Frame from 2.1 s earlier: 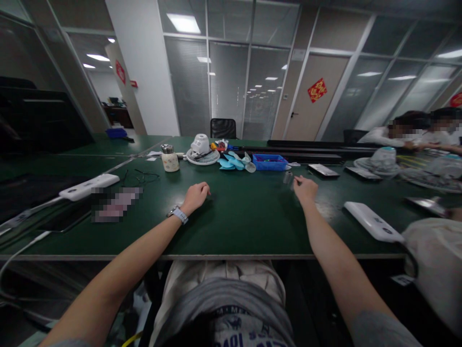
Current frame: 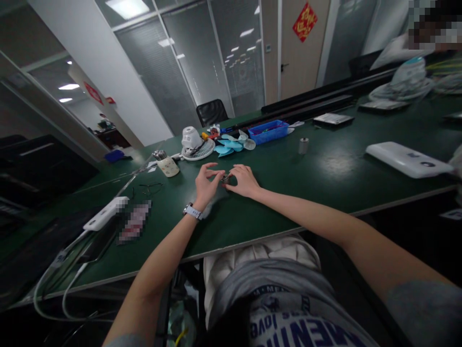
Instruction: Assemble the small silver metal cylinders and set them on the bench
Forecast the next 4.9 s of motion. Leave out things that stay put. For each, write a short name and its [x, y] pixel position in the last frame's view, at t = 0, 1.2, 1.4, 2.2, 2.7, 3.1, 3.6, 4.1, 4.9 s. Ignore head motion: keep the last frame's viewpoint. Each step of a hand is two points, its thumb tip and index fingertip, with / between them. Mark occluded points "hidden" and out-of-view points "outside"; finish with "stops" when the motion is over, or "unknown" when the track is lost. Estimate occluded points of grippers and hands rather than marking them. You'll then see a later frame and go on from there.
small silver metal cylinder: [227, 180] [231, 179] [231, 178] [232, 181] [232, 180] [232, 181] [245, 161] [280, 146] [279, 147]
left hand: [223, 172]/[216, 165] [206, 175]/[206, 173] [206, 174]/[206, 173] [203, 181]/[210, 187] [203, 181]/[211, 187] [203, 182]/[211, 187] [203, 181]/[211, 187] [204, 182]/[211, 188] [200, 182]/[207, 187]
right hand: [224, 185]/[229, 179] [231, 173]/[231, 177] [231, 172]/[232, 176] [231, 172]/[231, 179] [230, 174]/[230, 178] [228, 179]/[229, 177] [242, 167]/[243, 158] [277, 149]/[281, 146] [211, 190]/[214, 185]

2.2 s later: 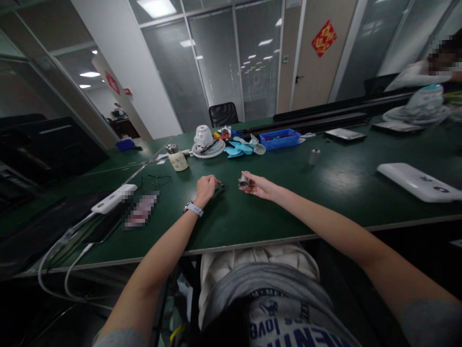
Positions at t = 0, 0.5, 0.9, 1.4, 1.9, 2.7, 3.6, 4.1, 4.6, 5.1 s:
small silver metal cylinder: [244, 181] [245, 181] [245, 181] [258, 164] [292, 154] stops
small silver metal cylinder: [314, 157] [314, 157] [314, 157] [314, 157] [314, 157] [314, 157] hidden hidden [282, 154] [235, 184]
left hand: [213, 179]/[220, 186] [213, 179]/[220, 185] [213, 179]/[220, 186] [213, 179]/[220, 185] [214, 180]/[220, 186] [210, 179]/[216, 184] [213, 180]/[218, 186] [213, 180]/[219, 187] [217, 180]/[222, 185] [231, 180]/[226, 169]
right hand: [243, 173]/[242, 180] [241, 175]/[240, 179] [239, 179]/[239, 178] [253, 170]/[255, 161] [287, 157]/[292, 154] [219, 189]/[223, 184] [298, 144]/[299, 146] [305, 148]/[312, 142] [274, 157]/[282, 150] [228, 192]/[233, 181]

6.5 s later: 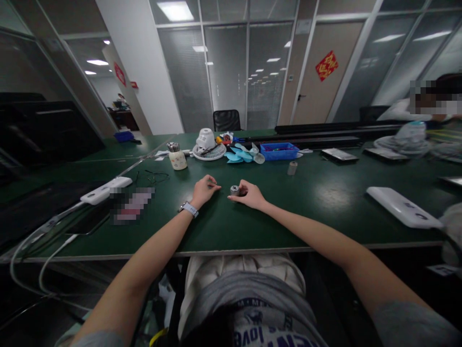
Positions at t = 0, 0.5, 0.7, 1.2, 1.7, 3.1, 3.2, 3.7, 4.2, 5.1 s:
small silver metal cylinder: [235, 191] [237, 188] [239, 187] [242, 181] [244, 181] [242, 183] [242, 183] [241, 183] [239, 188] [309, 165]
left hand: [220, 187]/[215, 184] [214, 181]/[211, 179] [214, 181]/[211, 180] [213, 180]/[212, 179] [209, 179]/[214, 181] [210, 182]/[210, 189] [210, 182]/[211, 189] [209, 185]/[214, 189] stops
right hand: [230, 198]/[241, 194] [233, 191]/[239, 186] [236, 187]/[239, 183] [245, 176]/[242, 177] [247, 175]/[241, 179] [246, 177]/[241, 179] [246, 177]/[241, 179] [239, 184]/[241, 179] [239, 192]/[238, 183] [304, 163]/[311, 160]

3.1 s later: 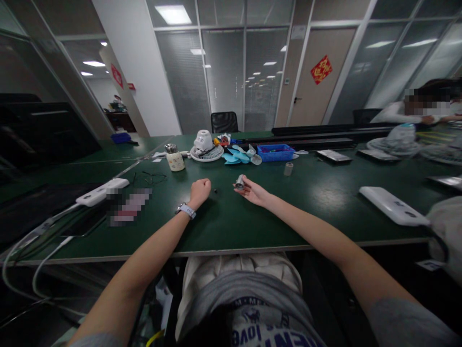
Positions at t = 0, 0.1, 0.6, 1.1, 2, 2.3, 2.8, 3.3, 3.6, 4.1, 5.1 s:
small silver metal cylinder: [239, 183] [239, 183] [237, 184] [236, 188] [304, 166] [305, 171] stops
right hand: [243, 178]/[238, 179] [243, 178]/[238, 179] [236, 185]/[238, 180] [236, 192]/[235, 184] [300, 164]/[306, 161] [301, 171]/[309, 168] [258, 174]/[256, 168] [210, 203]/[209, 193] [239, 177]/[236, 174] [308, 163]/[309, 160] [299, 163]/[304, 156]

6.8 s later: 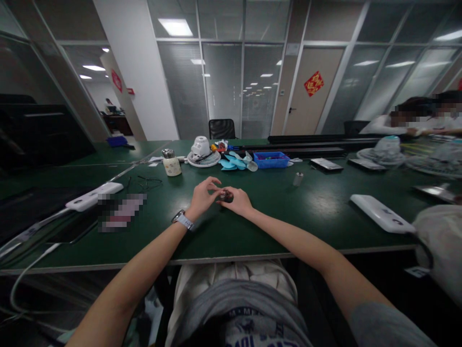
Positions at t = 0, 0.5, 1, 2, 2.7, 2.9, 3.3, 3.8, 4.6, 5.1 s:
small silver metal cylinder: [224, 195] [224, 193] [228, 190] [232, 186] [230, 190] [233, 187] [276, 174] [284, 175] stops
left hand: [223, 191]/[220, 185] [214, 187]/[207, 182] [214, 191]/[211, 187] stops
right hand: [218, 203]/[220, 192] [219, 201]/[222, 192] [225, 191]/[229, 185] [231, 186]/[233, 184] [227, 197]/[228, 186] [229, 193]/[231, 184] [271, 175]/[276, 170] [282, 176]/[284, 174] [211, 199]/[212, 198] [287, 165]/[286, 166]

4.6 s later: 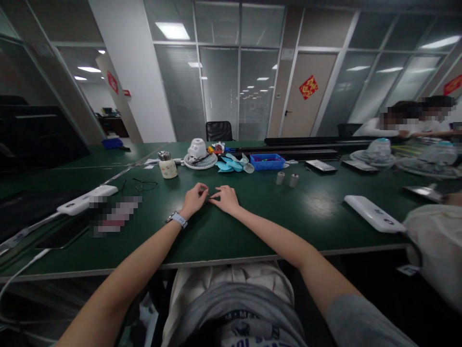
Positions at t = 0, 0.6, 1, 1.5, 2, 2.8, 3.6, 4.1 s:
small silver metal cylinder: [294, 180] [294, 180] [294, 180] [294, 179] [281, 167] [223, 200] [224, 199] [233, 193]
left hand: [208, 191]/[208, 189] [208, 191]/[209, 190] [208, 191]/[209, 190] [209, 192]/[209, 190] [210, 190]/[210, 187] [223, 193]/[219, 188] [214, 196]/[210, 193] [206, 183]/[206, 188]
right hand: [207, 201]/[209, 200] [283, 167]/[282, 168] [284, 171]/[284, 173] [291, 181]/[299, 175] [274, 168]/[288, 159] [218, 207]/[222, 190] [220, 208]/[225, 198] [234, 185]/[229, 190]

